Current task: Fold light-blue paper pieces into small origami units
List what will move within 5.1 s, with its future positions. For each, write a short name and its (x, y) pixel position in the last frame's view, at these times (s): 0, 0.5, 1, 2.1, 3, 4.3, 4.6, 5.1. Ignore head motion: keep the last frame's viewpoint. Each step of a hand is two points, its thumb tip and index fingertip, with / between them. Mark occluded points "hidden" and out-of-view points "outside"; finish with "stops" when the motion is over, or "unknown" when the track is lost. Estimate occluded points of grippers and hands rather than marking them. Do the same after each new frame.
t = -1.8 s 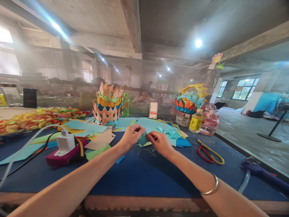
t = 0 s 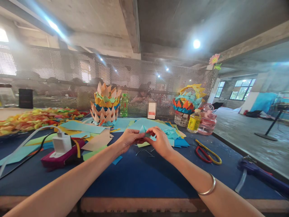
light-blue origami paper: (144, 131) (146, 129) (146, 128) (147, 130) (149, 129) (148, 130) (146, 129) (145, 128)
right hand: (145, 137)/(147, 134) (147, 134)/(148, 134) (148, 134)/(145, 132) (149, 135)/(145, 134) (146, 133)/(148, 137) (145, 135)/(146, 137) (145, 135)/(146, 137) (148, 133)/(152, 126)

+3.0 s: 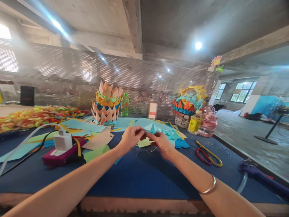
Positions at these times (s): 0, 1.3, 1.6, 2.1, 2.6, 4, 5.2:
right hand: (147, 133)/(149, 137) (146, 136)/(147, 137) (146, 135)/(147, 137) (149, 133)/(153, 126) (150, 134)/(150, 130) (150, 135)/(149, 135) (149, 133)/(146, 132)

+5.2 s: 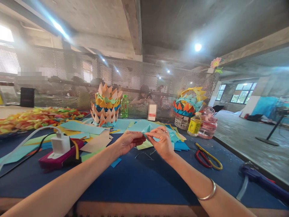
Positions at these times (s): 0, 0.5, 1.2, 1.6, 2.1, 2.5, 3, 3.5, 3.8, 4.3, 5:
right hand: (148, 136)/(145, 134) (148, 136)/(144, 135) (151, 133)/(154, 126) (145, 137)/(147, 139) (146, 137)/(145, 137) (146, 137)/(146, 135) (149, 136)/(151, 130) (152, 131)/(154, 128) (151, 134)/(149, 135) (148, 136)/(148, 137) (149, 136)/(145, 135)

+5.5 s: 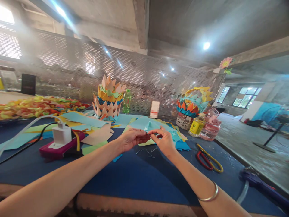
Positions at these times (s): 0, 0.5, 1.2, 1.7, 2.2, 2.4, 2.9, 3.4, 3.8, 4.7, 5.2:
right hand: (152, 135)/(148, 134) (152, 136)/(148, 134) (156, 132)/(157, 128) (148, 134)/(151, 138) (152, 131)/(152, 134) (153, 131)/(153, 131) (151, 133)/(153, 131) (149, 136)/(147, 133) (151, 134)/(151, 134) (149, 135)/(151, 130) (152, 134)/(151, 133)

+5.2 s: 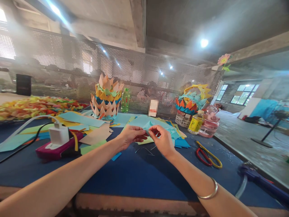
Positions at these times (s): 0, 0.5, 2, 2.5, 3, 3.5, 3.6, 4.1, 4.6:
right hand: (151, 132)/(149, 132) (150, 132)/(146, 131) (152, 131)/(147, 130) (152, 133)/(145, 132) (153, 127)/(157, 122) (147, 132)/(149, 135) (147, 133)/(148, 136) (146, 134)/(150, 138) (149, 133)/(152, 137)

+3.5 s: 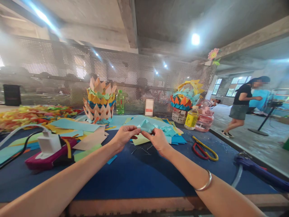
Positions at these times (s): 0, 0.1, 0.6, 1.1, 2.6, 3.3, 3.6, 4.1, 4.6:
light-blue origami paper: (146, 127) (146, 127) (144, 128) (142, 127) (141, 128) (142, 131) (140, 133) (141, 127) (142, 128)
left hand: (143, 130)/(140, 134) (143, 131)/(140, 135) (144, 132)/(141, 134) (143, 132)/(140, 135) (140, 126)/(140, 127) (140, 125)/(142, 129) (140, 128)/(139, 129) (139, 128)/(137, 130) (140, 126)/(139, 129)
right hand: (142, 132)/(144, 135) (141, 133)/(144, 136) (141, 134)/(145, 138) (144, 133)/(147, 137) (145, 130)/(146, 134) stops

